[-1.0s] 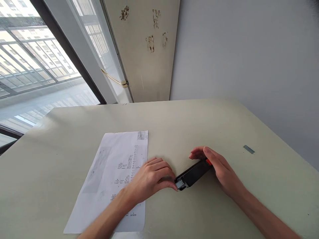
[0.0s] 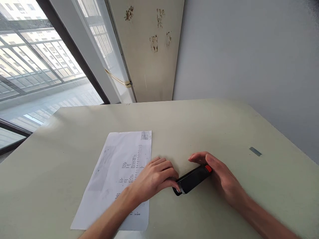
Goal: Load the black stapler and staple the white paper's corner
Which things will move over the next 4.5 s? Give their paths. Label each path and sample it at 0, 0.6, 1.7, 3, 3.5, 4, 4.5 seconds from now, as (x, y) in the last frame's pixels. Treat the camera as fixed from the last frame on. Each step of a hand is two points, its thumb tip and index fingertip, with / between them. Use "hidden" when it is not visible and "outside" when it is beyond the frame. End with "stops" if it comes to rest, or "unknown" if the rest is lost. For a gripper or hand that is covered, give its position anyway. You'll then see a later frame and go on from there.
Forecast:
black stapler: (193, 179) (192, 181) (194, 180) (198, 176) (203, 184) (204, 187) (193, 188)
white printed paper: (120, 177) (120, 177) (142, 217) (156, 218) (158, 221) (161, 219) (160, 212)
left hand: (183, 186)/(176, 182) (148, 149)/(147, 145) (145, 162)/(142, 162) (147, 171)/(143, 180) (151, 177)/(148, 185) (154, 177)/(152, 186) (153, 177)/(152, 187)
right hand: (208, 157)/(192, 161) (195, 172)/(191, 175) (187, 184)/(189, 176) (192, 178)/(195, 173) (195, 182)/(197, 171) (196, 186)/(196, 170) (183, 162)/(181, 152)

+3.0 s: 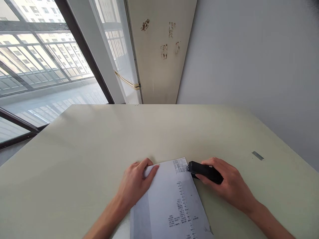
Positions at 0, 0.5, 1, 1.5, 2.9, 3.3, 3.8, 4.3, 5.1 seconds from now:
black stapler: (205, 173) (210, 180) (211, 183) (201, 182) (205, 184) stops
white printed paper: (168, 206) (171, 208) (174, 206) (173, 200) (169, 187) stops
left hand: (158, 166)/(153, 174) (160, 171)/(158, 178) (164, 171)/(161, 180) stops
right hand: (199, 174)/(202, 169) (203, 178)/(203, 168) (203, 181)/(203, 167) (192, 158)/(188, 150) (194, 160)/(194, 152) (195, 162)/(196, 152) (196, 164)/(196, 154) stops

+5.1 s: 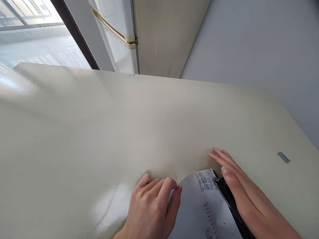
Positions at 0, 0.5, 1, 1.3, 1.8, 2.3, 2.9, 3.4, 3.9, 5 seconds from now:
black stapler: (231, 202) (230, 202) (242, 227) (239, 203) (238, 170) (228, 143) (225, 143) (224, 140) stops
white printed paper: (196, 222) (196, 223) (198, 230) outside (180, 236) (165, 188) (159, 175) (159, 174) (155, 173) (155, 174)
left hand: (175, 185)/(176, 198) (175, 185)/(175, 197) (176, 184)/(175, 194) (172, 183)/(167, 188) (166, 188)/(163, 171) (151, 147)/(142, 131) (132, 130)/(122, 125) (146, 145)/(130, 122) (132, 132)/(116, 127) (130, 134)/(119, 130)
right hand: (222, 173)/(213, 154) (220, 175)/(211, 154) (208, 164)/(205, 145) (228, 188)/(221, 162) (236, 174)/(231, 155) (227, 147)/(222, 135) (227, 147)/(220, 139) (227, 144)/(222, 135) stops

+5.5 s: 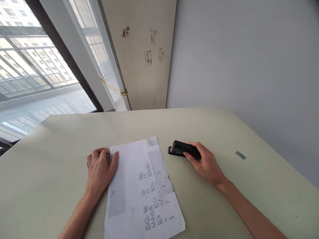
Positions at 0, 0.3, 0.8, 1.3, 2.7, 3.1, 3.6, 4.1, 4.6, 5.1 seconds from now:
black stapler: (185, 150) (186, 150) (182, 157) hidden (153, 162) (160, 162) stops
white printed paper: (141, 187) (140, 188) (133, 186) (195, 182) (212, 165) (216, 166) (212, 165) stops
left hand: (118, 154)/(113, 157) (116, 154)/(111, 159) (105, 146)/(100, 149) (148, 138)/(150, 143) (147, 166)/(145, 158) (155, 166)/(153, 160) (141, 156)/(148, 150) (127, 152)/(141, 151) (122, 152)/(138, 151) (126, 149)/(142, 154)
right hand: (186, 152)/(185, 147) (187, 153)/(186, 147) (184, 160)/(181, 149) (222, 154)/(217, 155) (201, 159)/(199, 147) (188, 158)/(184, 147) (176, 152)/(170, 152) (177, 151)/(169, 152) (176, 151)/(170, 154) (165, 166)/(165, 157)

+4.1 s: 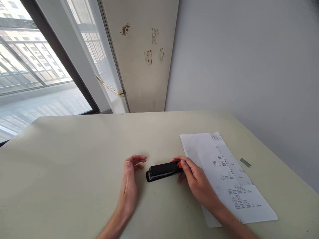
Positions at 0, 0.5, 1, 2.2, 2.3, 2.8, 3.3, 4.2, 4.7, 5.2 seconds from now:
black stapler: (164, 171) (164, 171) (165, 173) (169, 177) (170, 172) (172, 169) (170, 170) (167, 169) stops
short staple strip: hidden (143, 177) (142, 179) (143, 176) (144, 177) (143, 180) (141, 177) (152, 193) (158, 196) (221, 141)
left hand: (128, 162)/(142, 159) (122, 162)/(139, 159) (126, 158)/(144, 163) (138, 161)/(147, 160) (140, 161)/(148, 162) (141, 164)/(145, 166) (145, 164)/(148, 155) (145, 177)/(157, 171) (152, 180)/(163, 174) (153, 177)/(164, 174)
right hand: (182, 160)/(172, 159) (181, 160)/(173, 162) (170, 177)/(169, 166) (173, 178)/(167, 172) (175, 176)/(173, 167) (176, 175)/(176, 167) (175, 176)/(174, 168) (162, 200)/(158, 189) (161, 197)/(158, 188) (221, 147)/(221, 142)

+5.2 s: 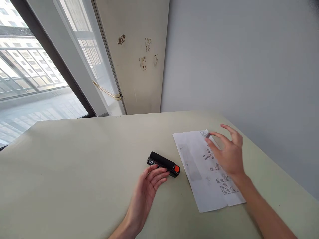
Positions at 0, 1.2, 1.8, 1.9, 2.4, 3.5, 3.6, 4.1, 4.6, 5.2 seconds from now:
black stapler: (163, 164) (163, 164) (129, 135) (122, 132) (118, 130) stops
white printed paper: (207, 167) (207, 167) (207, 167) (207, 167) (207, 167) (186, 178) (173, 186) (129, 196) (111, 196) (112, 189)
short staple strip: (208, 135) (221, 140) stops
long staple strip: hidden (231, 153) (231, 153) (231, 153) (230, 153) hidden hidden hidden hidden (132, 167)
left hand: (150, 168)/(159, 166) (169, 171)/(172, 158) (134, 141)/(128, 133) (127, 137)/(122, 130) (120, 135)/(117, 123) (133, 157)/(130, 160) (132, 157)/(130, 161) (101, 152)/(101, 158) (104, 158)/(103, 159) (93, 153)/(92, 152)
right hand: (208, 140)/(208, 137) (229, 156)/(231, 148) (228, 157)/(227, 149) (228, 156)/(228, 149) (227, 157)/(227, 150) (199, 172)/(198, 157) (189, 176)/(188, 159) (146, 187)/(146, 166) (135, 191)/(128, 171) (164, 173)/(156, 169)

